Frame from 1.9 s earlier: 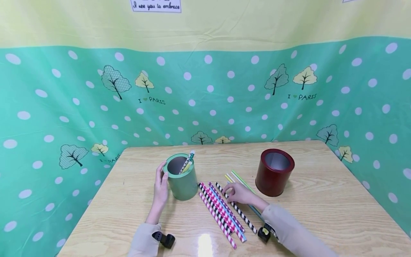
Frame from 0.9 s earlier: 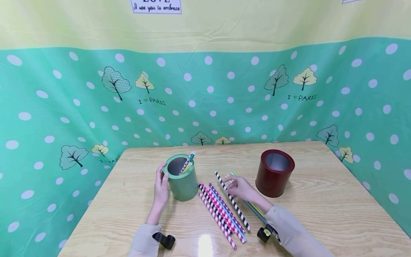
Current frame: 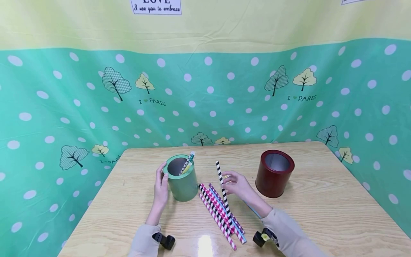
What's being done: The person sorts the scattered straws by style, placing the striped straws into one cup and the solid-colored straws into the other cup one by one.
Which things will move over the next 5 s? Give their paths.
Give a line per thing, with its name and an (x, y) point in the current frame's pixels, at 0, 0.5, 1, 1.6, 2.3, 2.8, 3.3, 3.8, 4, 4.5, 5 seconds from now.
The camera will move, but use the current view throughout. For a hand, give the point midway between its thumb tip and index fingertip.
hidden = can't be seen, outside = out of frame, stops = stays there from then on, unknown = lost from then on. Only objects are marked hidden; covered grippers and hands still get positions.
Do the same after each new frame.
black and white striped straw: (225, 195) (220, 189) (217, 180) (215, 166) (210, 156) (202, 157) (196, 159) (184, 166) stops
right hand: (219, 181) (219, 179) (218, 172) (219, 161) (216, 154) (208, 154) (199, 154) (205, 159) (208, 163) (210, 178) (213, 190)

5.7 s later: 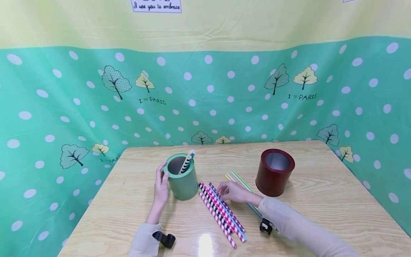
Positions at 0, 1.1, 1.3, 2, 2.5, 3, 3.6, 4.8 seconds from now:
purple polka-dot straw: (227, 207) (228, 207) (229, 207) (229, 206) (229, 204) (225, 200) (222, 191) (210, 163)
right hand: (216, 198) (217, 200) (218, 201) (218, 201) (219, 197) (218, 191) (216, 181) (210, 158)

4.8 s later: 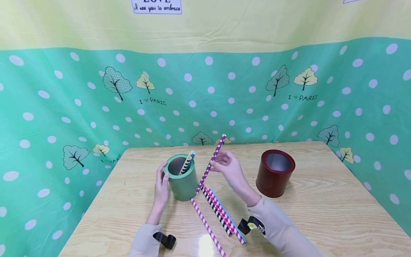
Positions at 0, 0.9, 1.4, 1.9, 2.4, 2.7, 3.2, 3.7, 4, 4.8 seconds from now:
purple polka-dot straw: (211, 163) (201, 153) (195, 155) (186, 169) stops
right hand: (210, 159) (202, 151) (195, 153) (194, 155) (200, 166) (200, 174) (197, 188) (196, 196) (196, 204) (195, 215)

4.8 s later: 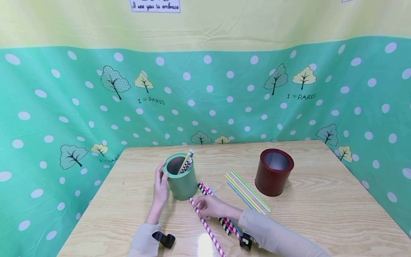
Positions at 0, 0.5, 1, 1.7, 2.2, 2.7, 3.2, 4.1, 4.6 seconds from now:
purple and white striped straw: (207, 227) (207, 227) (208, 225) (209, 225) (209, 223) (210, 220) (209, 215) (205, 199) (203, 190)
right hand: (193, 214) (194, 216) (194, 217) (195, 216) (194, 214) (195, 209) (195, 204) (195, 190) (195, 179)

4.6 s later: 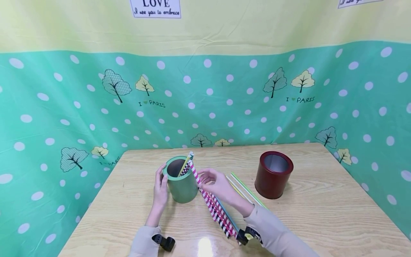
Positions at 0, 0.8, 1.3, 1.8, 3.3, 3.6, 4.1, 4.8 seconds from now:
purple and white striped straw: (203, 191) (199, 172) (198, 159) (193, 158) (185, 166) stops
right hand: (196, 181) (197, 166) (199, 154) (195, 152) (203, 181) (208, 187) (213, 195) (214, 202)

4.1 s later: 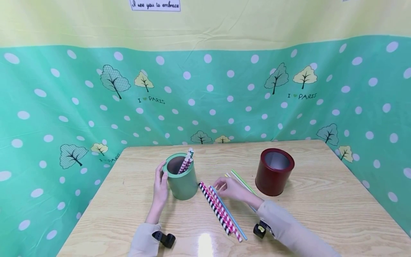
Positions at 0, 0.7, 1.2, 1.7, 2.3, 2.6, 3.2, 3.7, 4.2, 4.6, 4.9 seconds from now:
pink and white striped straw: (224, 213) (224, 213) (225, 213) (226, 212) (226, 211) (226, 210) (225, 207) (223, 203) (222, 196) (220, 189) (217, 182)
right hand: (214, 192) (215, 200) (214, 203) (213, 205) (213, 205) (215, 203) (214, 200) (215, 193) (214, 185) (214, 177) (213, 168)

